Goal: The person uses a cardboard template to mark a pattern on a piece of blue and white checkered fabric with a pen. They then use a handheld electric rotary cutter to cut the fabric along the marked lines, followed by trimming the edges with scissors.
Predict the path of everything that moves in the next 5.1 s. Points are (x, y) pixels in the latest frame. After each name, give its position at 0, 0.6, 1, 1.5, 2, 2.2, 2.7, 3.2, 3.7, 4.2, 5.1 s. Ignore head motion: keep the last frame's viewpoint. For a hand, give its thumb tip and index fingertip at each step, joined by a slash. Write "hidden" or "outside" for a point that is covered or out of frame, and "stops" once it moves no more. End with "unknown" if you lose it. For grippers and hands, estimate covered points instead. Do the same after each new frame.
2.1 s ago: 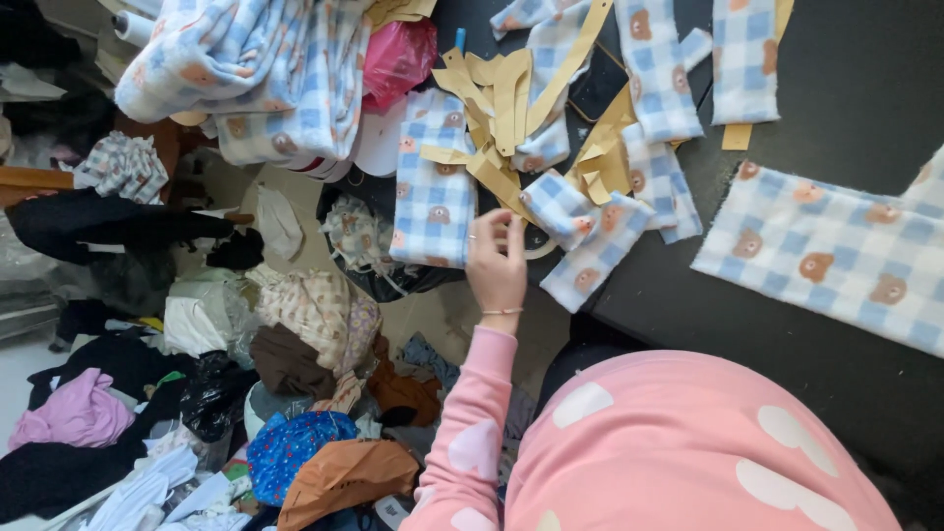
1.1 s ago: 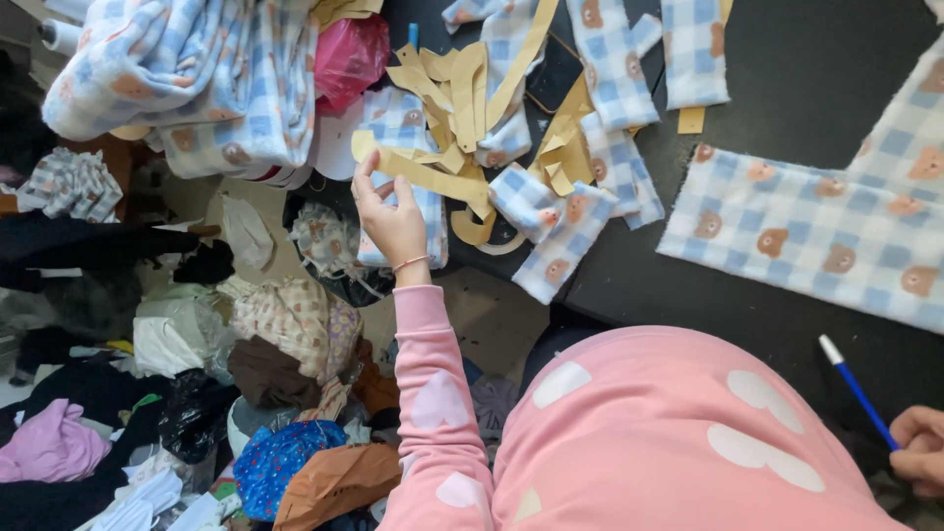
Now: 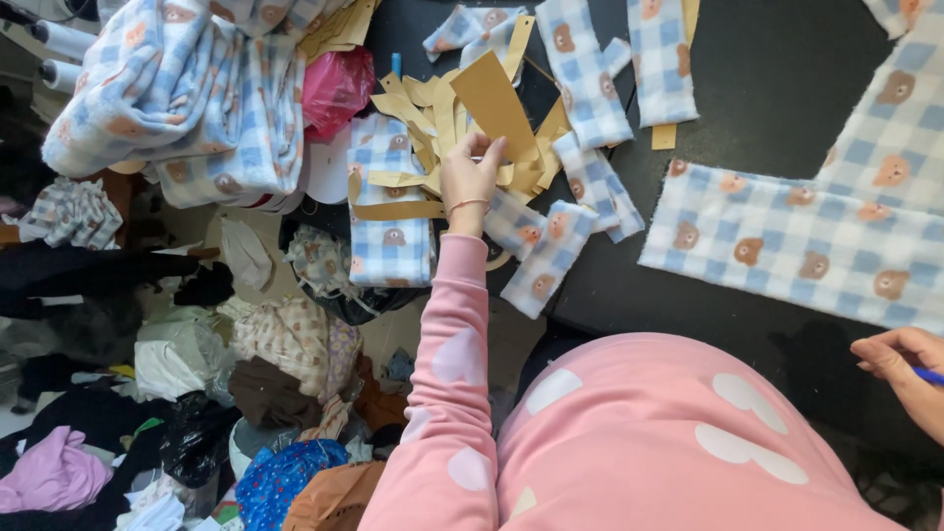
blue pen with white cap: (929, 376) (938, 366) (935, 371) (927, 370) (908, 353) (902, 348) (907, 350) (915, 353) (900, 295) (850, 266) outside
large blue checkered bear-print fabric: (833, 221) (833, 221) (833, 221) (833, 221) (833, 221) (833, 221) (833, 221) (833, 221) (833, 221) (833, 221) outside
hockey-stick-shaped cardboard template: (516, 47) (516, 47) (516, 47) (516, 47) (516, 47) (502, 64) (481, 88) (694, 98) (780, 270) (768, 266) (684, 86)
wide rectangular cardboard template: (494, 103) (489, 68) (522, 139) (557, 140) (556, 160) stops
left hand: (504, 140)/(496, 146) (496, 114)/(489, 116) (513, 164)/(498, 155) (550, 161)/(535, 153) (510, 160)/(495, 141) (494, 155)/(476, 127) (505, 148)/(495, 117) (609, 185)/(626, 151) (693, 259)/(705, 255) (703, 253)/(711, 251) (695, 204)/(693, 187)
right hand: (864, 346)/(860, 354) (885, 334)/(864, 349) (874, 337)/(858, 346) (868, 335)/(852, 344) (863, 325)/(845, 337) (854, 322)/(840, 332) (875, 314)/(852, 329) (867, 311)/(851, 322) (875, 274)/(837, 271) (812, 283)/(819, 274) outside

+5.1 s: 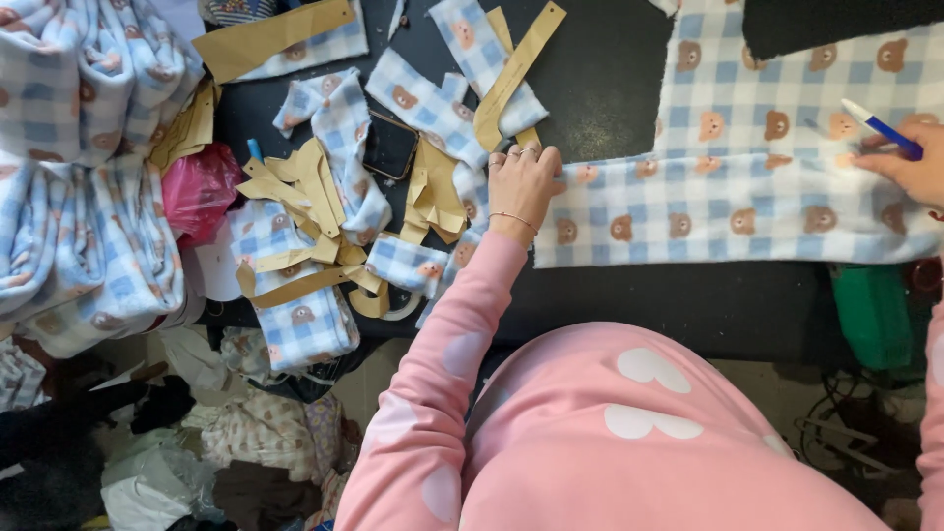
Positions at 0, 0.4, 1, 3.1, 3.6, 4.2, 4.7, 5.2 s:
blue pen with white cap: (882, 128) (892, 188) (909, 298) hidden hidden (676, 208) (686, 202) (701, 206)
large blue checkered bear-print fabric: (767, 165) (756, 168) (855, 170) (743, 201) (729, 190) (612, 190) stops
curved cardboard strip template: (283, 260) (283, 260) (283, 260) (283, 260) (283, 260) (283, 260) (273, 262) (263, 237)
green electric rotary cutter: (872, 316) (872, 316) (904, 307) (907, 327) hidden hidden hidden hidden
left hand: (561, 185)/(552, 172) (557, 193)/(547, 173) (552, 184)/(543, 176) (535, 272)/(533, 261) (518, 249)/(509, 229) (332, 272)/(326, 278) (254, 271)/(255, 285) (224, 269)/(216, 289)
right hand: (865, 163)/(875, 152) (886, 184)/(891, 187) (841, 312)/(906, 309) unknown

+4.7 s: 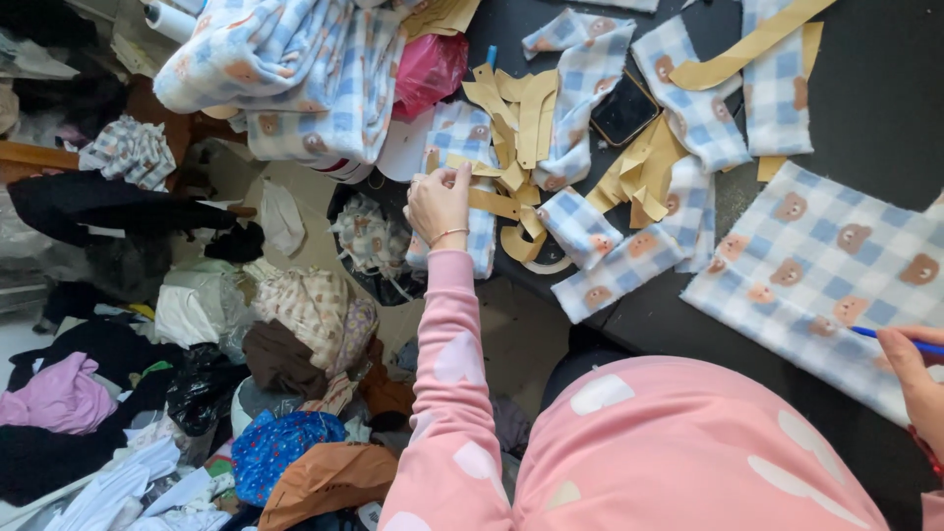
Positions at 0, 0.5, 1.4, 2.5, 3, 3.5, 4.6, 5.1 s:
blue pen with white cap: (903, 341) (917, 354) (909, 355) outside outside outside (927, 435) outside
long creased cardboard template with hooked end: (521, 240) (521, 240) (613, 230) (861, 389) (932, 397) (877, 361) (825, 381) (833, 380)
curved cardboard strip template: (475, 167) (489, 133) stops
left hand: (466, 166)/(455, 177) (455, 149)/(435, 163) (607, 234)/(602, 229) (750, 326)/(774, 324) (867, 402)/(934, 379) (898, 378)/(900, 385) (777, 324)/(772, 323) (744, 302)/(740, 292)
right hand: (891, 344)/(889, 348) (903, 356)/(903, 362) (878, 345)/(855, 339) outside outside (941, 391)/(934, 379) (881, 450)/(901, 410) (929, 447)/outside

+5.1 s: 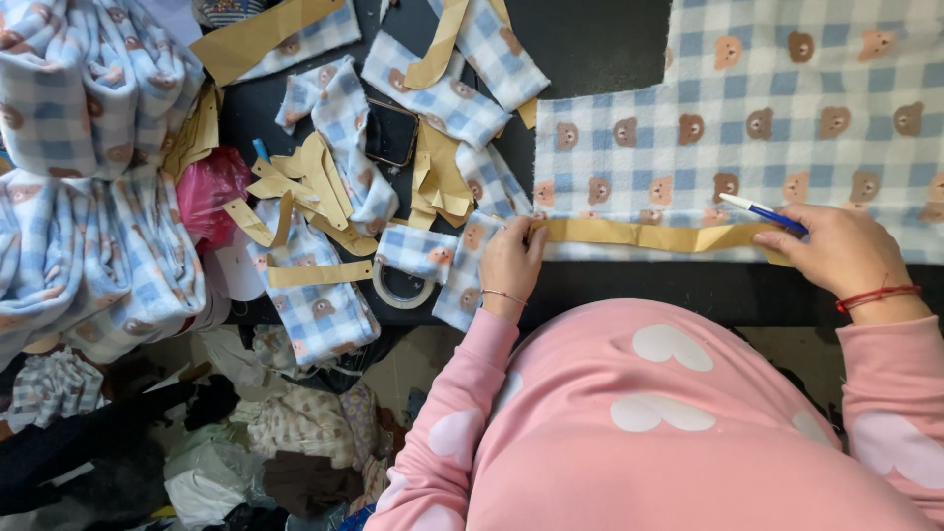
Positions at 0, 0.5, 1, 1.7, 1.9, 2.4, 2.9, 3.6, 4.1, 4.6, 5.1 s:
blue pen with white cap: (767, 214) (794, 204) (794, 212) (800, 207) (799, 202) (789, 206) (793, 206) (791, 205) (799, 207) (831, 230) (821, 248)
large blue checkered bear-print fabric: (767, 133) (767, 133) (767, 133) (767, 133) (767, 133) (767, 133) (767, 133) (767, 133) (767, 133) (759, 149) (747, 152)
left hand: (543, 229)/(536, 222) (537, 227)/(513, 201) (533, 231)/(514, 214) (554, 238)/(575, 229) (546, 247)/(565, 230) (523, 218)/(521, 209) (523, 222)/(518, 218) (535, 213)/(541, 211) (600, 232)/(596, 218) (531, 254)/(521, 254) (524, 265)/(516, 267)
right hand: (756, 237)/(777, 223) (773, 235)/(795, 232) (765, 240)/(784, 238) (767, 227)/(786, 230) (766, 225)/(784, 228) (758, 232)/(779, 235) (763, 231)/(782, 234) (763, 234)/(780, 235) (766, 232)/(783, 236) (815, 258)/(826, 259) (813, 271)/(828, 267)

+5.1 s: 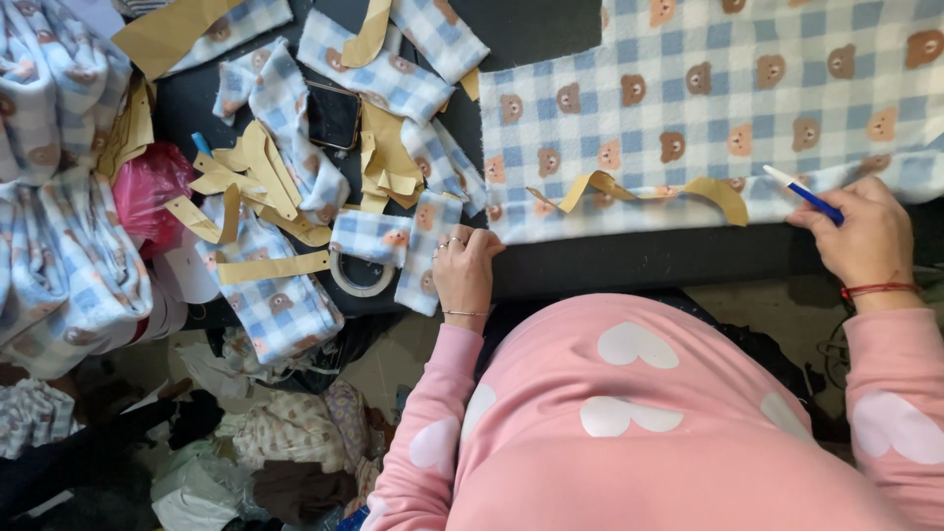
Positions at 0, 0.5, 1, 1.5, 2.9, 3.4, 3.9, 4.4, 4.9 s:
blue pen with white cap: (807, 196) (764, 169) (751, 175) (773, 164) (758, 173) (816, 218) (790, 255) (805, 212) (785, 211)
large blue checkered bear-print fabric: (720, 100) (753, 97) stops
left hand: (499, 241)/(490, 244) (534, 176)/(516, 203) (509, 209)/(492, 208) (506, 211)/(475, 199) (712, 250)/(731, 217) (700, 280)/(719, 218) (698, 274)/(725, 215) (696, 268)/(721, 213) (687, 293)/(726, 214)
right hand: (800, 221)/(815, 215) (737, 198)/(756, 197) (735, 201)/(750, 195) (743, 199)/(765, 198) (726, 204)/(754, 194) (781, 194)/(785, 193) (768, 228)/(773, 221) (774, 201)/(770, 198) (744, 204)/(742, 204)

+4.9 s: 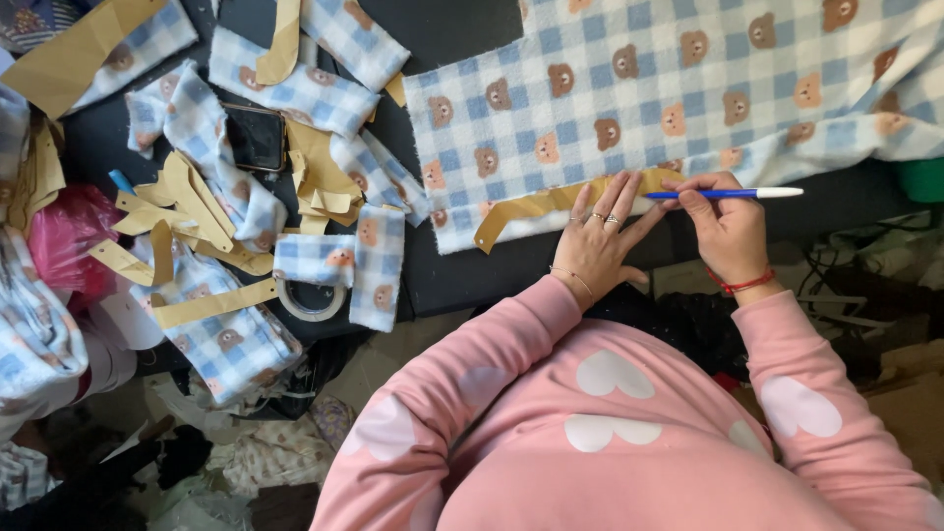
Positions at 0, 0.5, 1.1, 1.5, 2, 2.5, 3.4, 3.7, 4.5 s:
blue pen with white cap: (724, 193) (769, 195) (727, 155) (727, 153) (721, 149) (727, 148) (748, 141) (767, 139) (527, 237)
long creased cardboard template with hooked end: (568, 198) (576, 195) (577, 195) (573, 198) (563, 201) (567, 199) (592, 190) (602, 185) (630, 184)
left hand: (644, 284)/(669, 202) (634, 297)/(667, 211) (597, 295)/(605, 209) (575, 244)/(559, 186) (521, 217)/(544, 193) (526, 228)/(541, 200) (482, 240)/(608, 204) (486, 237)/(614, 200) (551, 237)/(626, 192)
right hand: (683, 191)/(683, 191) (727, 186)/(724, 191) (711, 149)/(696, 162) (712, 145)/(698, 160) (702, 143)/(690, 159) (706, 143)/(696, 158) (726, 137)/(711, 150) (744, 133)/(726, 146) (509, 246)/(506, 233)

